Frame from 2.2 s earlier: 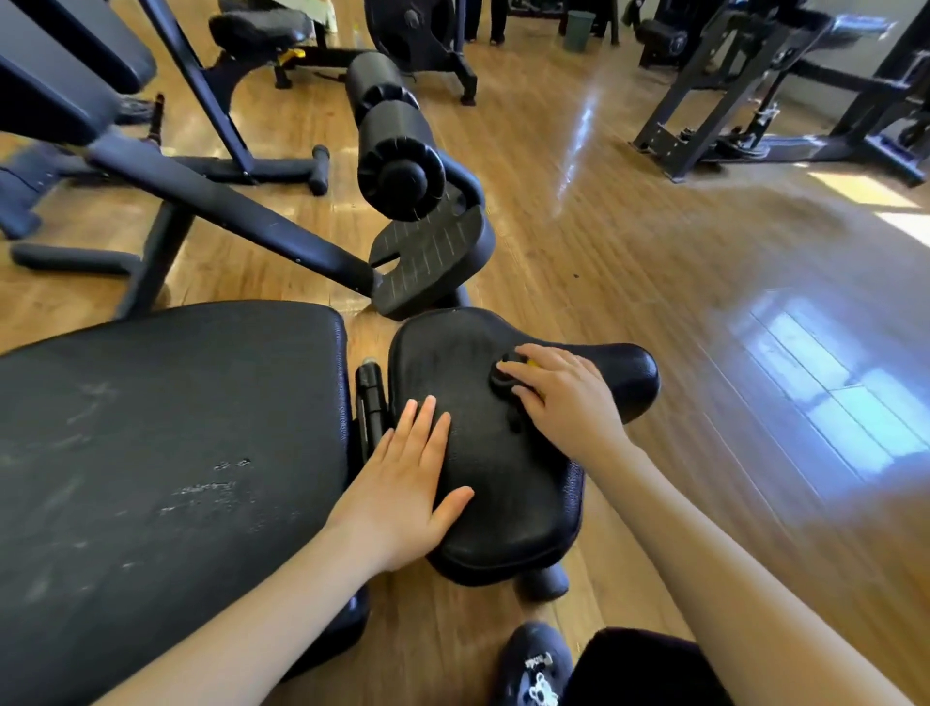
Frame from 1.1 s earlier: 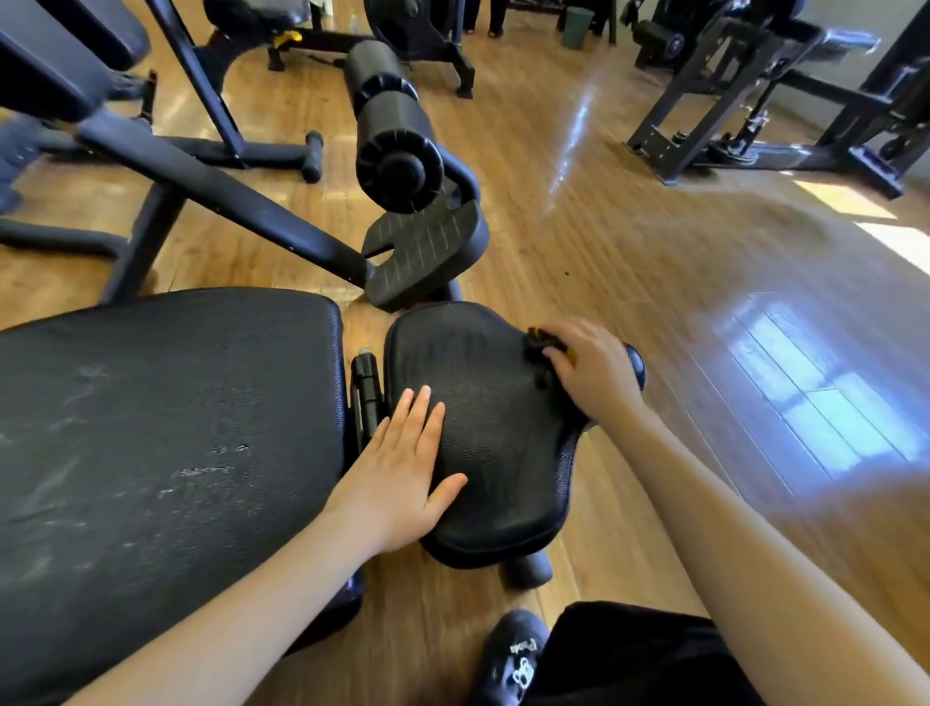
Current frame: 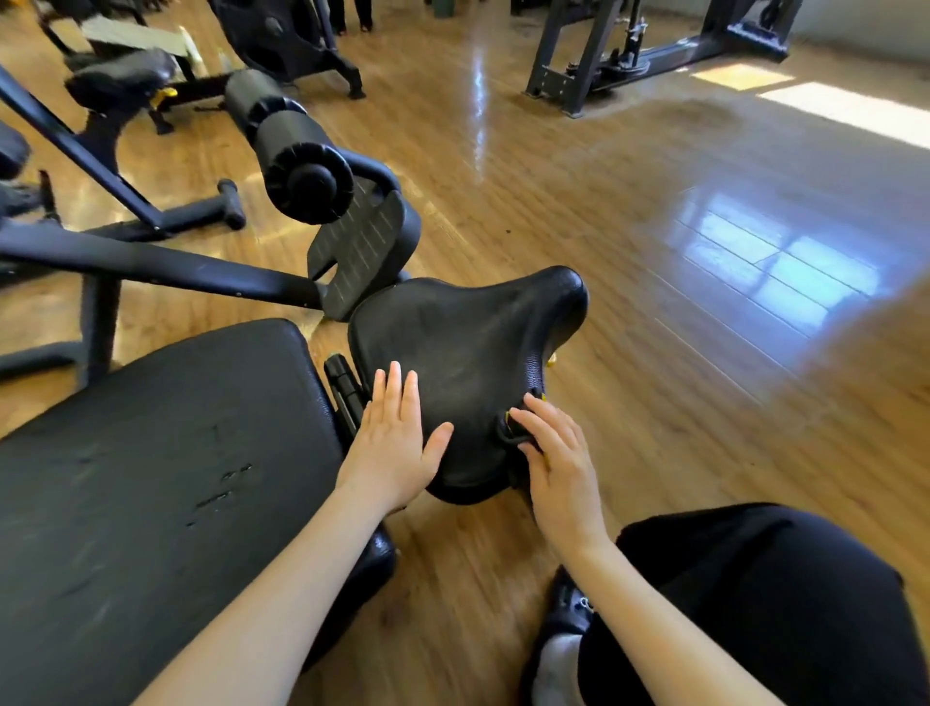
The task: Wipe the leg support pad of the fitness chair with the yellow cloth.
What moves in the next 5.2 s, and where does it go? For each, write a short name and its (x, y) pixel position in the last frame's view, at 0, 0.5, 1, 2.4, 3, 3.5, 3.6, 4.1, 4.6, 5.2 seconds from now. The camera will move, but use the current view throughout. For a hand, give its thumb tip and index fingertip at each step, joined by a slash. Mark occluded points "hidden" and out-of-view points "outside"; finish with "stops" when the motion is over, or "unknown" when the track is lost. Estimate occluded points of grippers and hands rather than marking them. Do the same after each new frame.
yellow cloth with black trim: (516, 424) (518, 448) (539, 427) (537, 352) (597, 325) (551, 391) (565, 393) (548, 346) (569, 272) (556, 271)
right hand: (523, 441)/(511, 408) (507, 474)/(508, 435) (527, 422)/(536, 399) (533, 361)/(547, 324) (592, 319)/(597, 303) (547, 383)/(538, 355) (567, 370)/(558, 344) (549, 353)/(547, 324) (566, 257)/(559, 252) (548, 253)/(540, 260)

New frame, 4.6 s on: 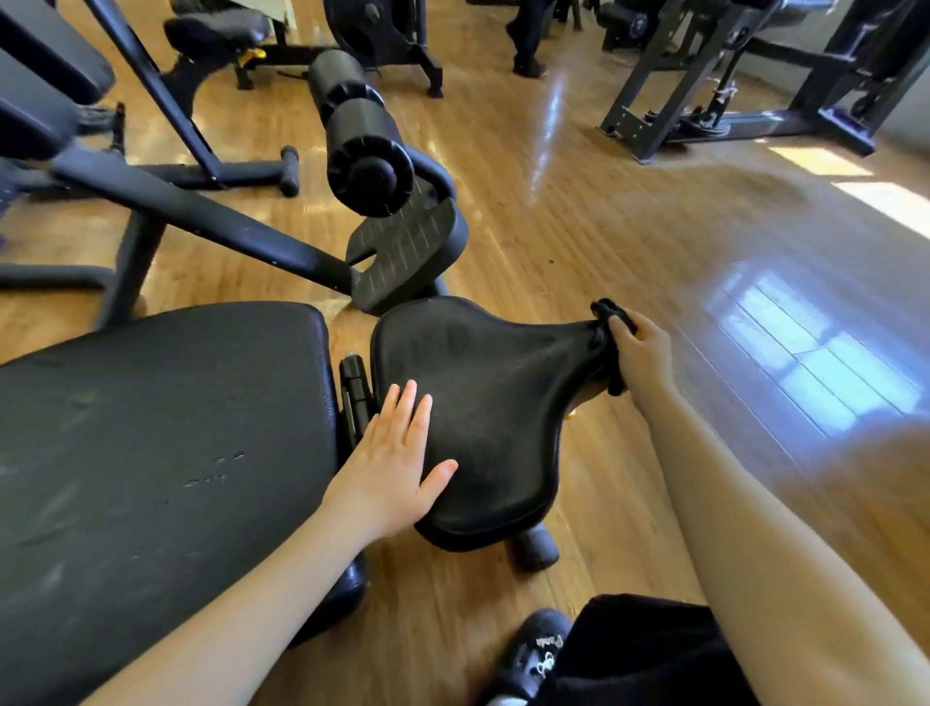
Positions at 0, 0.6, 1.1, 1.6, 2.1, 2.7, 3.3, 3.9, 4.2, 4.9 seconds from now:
yellow cloth with black trim: (610, 332) (597, 327) (558, 328) (572, 323) (518, 321) (543, 318) (537, 316) (497, 308) (556, 315) (446, 283)
left hand: (451, 454)/(425, 386) (451, 454)/(425, 385) (453, 457)/(425, 387) (451, 457)/(427, 387) (452, 456)/(425, 388) (438, 420)/(410, 368) (442, 397)/(407, 341) stops
right hand: (612, 317)/(605, 308) (594, 308)/(583, 311) (541, 310)/(553, 322) (560, 318)/(556, 326) (515, 319)/(508, 319) (535, 321)/(526, 316) (531, 320)/(545, 327) (488, 311)/(505, 325) (533, 311)/(548, 325) (422, 271)/(427, 285)

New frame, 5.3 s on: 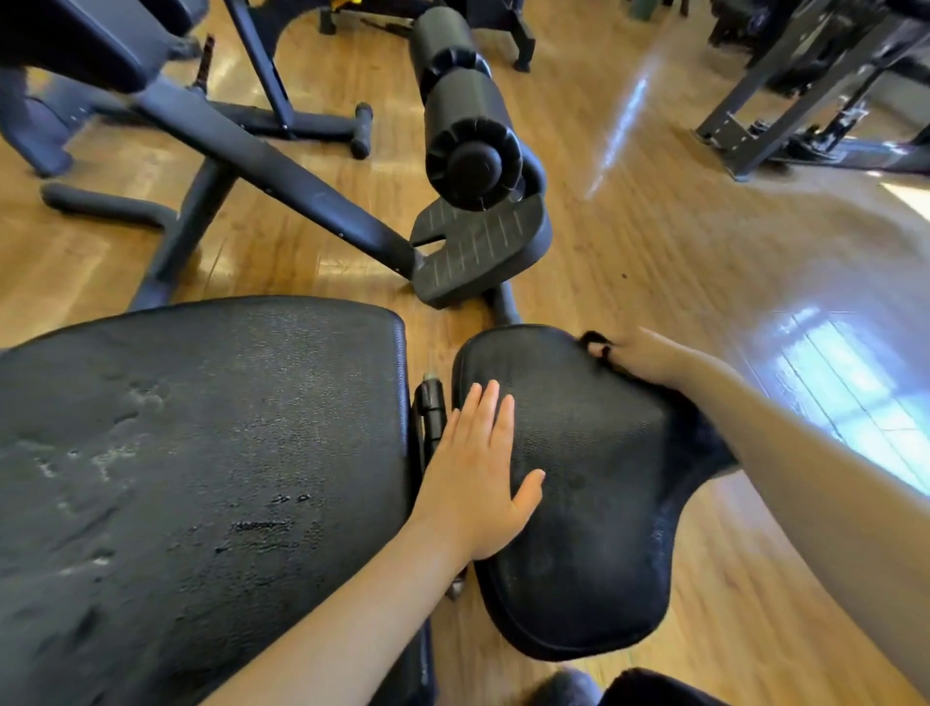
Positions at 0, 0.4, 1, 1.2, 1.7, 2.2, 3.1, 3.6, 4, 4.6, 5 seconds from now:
yellow cloth with black trim: (599, 346) (686, 380) (756, 462) (711, 516) (687, 519) (553, 558) (247, 542) (130, 500) outside hidden hidden
left hand: (541, 465)/(507, 384) (540, 460)/(509, 383) (541, 463)/(510, 388) (540, 461)/(509, 390) (534, 487)/(505, 417) (367, 614)/(337, 515) outside outside unknown
right hand: (576, 342)/(590, 364) (683, 379)/(678, 386) (761, 471)/(752, 445) (732, 511)/(727, 470) (651, 541)/(645, 491) (532, 600)/(528, 537) (243, 552)/(234, 508) (130, 526)/(119, 462) outside unknown

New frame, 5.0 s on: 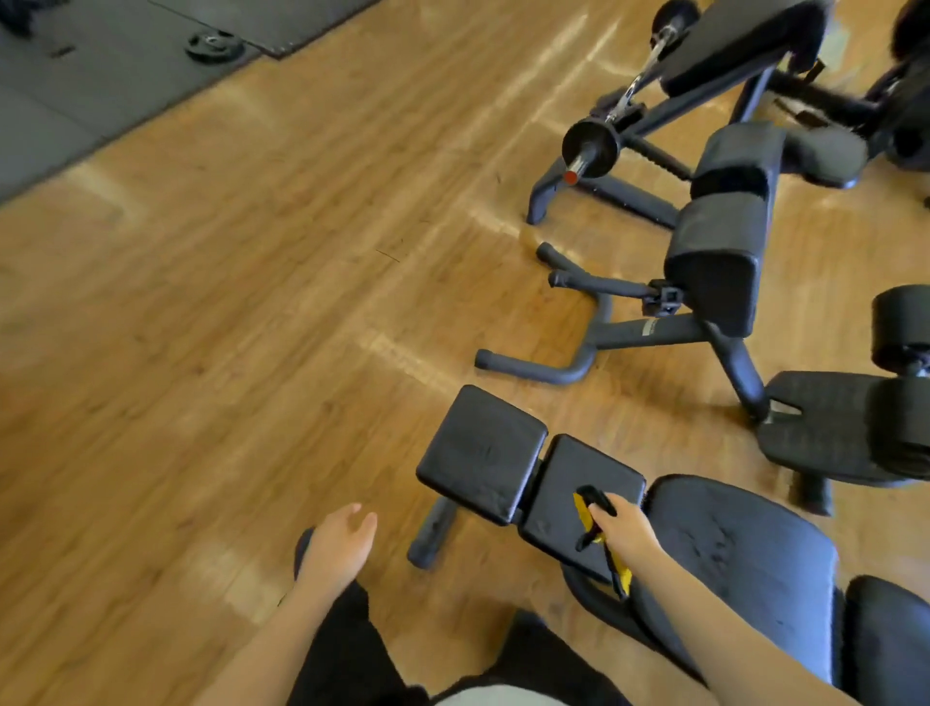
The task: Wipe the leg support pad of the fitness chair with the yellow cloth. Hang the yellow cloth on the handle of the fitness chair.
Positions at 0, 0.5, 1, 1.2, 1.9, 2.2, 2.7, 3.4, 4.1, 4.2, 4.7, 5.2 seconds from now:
yellow cloth with black trim: (597, 531) (462, 447) (499, 321) (539, 265) (651, 98) (666, 87) (692, 85) (719, 70) (709, 56) (699, 54) (716, 45) (695, 45)
left hand: (372, 510)/(358, 503) (296, 359)/(300, 362) (364, 211)/(362, 220) (453, 175)/(453, 187) (672, 87)/(675, 94) (692, 55)/(679, 101) (724, 67)/(716, 69) (728, 58)/(742, 60) (724, 45)/(728, 23) (722, 41)/(732, 15) (723, 30)/(751, 15) (736, 26)/(740, 13)
right hand: (591, 504)/(588, 502) (467, 425)/(460, 427) (505, 302)/(504, 313) (549, 248)/(549, 258) (672, 93)/(680, 95) (694, 81)/(702, 79) (707, 96)/(721, 81) (737, 76)/(746, 64) (719, 84)/(724, 73) (722, 76)/(726, 66) (729, 69)/(752, 42) (740, 61)/(744, 52)

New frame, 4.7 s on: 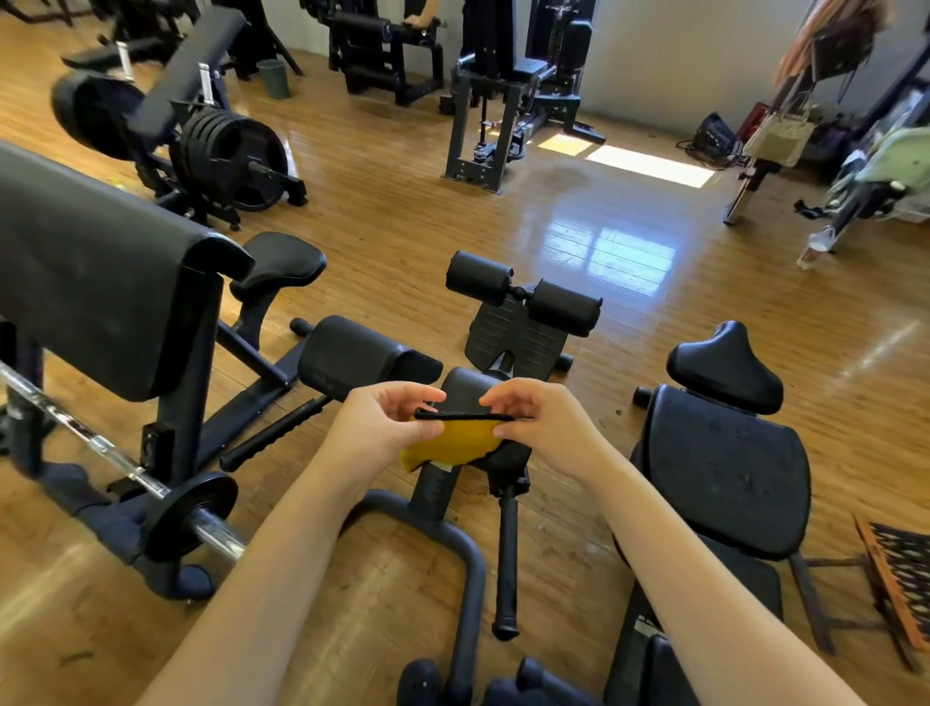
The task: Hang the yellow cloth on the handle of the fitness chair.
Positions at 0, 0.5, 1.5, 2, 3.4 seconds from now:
yellow cloth with black trim: (456, 440) (443, 466) (508, 422) (503, 450) (521, 470)
left hand: (441, 428)/(446, 393) (463, 418)/(451, 410) (476, 422)/(493, 414) (478, 447)/(481, 430) (488, 467)/(478, 425)
right hand: (492, 429)/(477, 400) (491, 417)/(474, 407) (535, 343)/(512, 344) (537, 411)/(521, 407) (560, 455)/(553, 430)

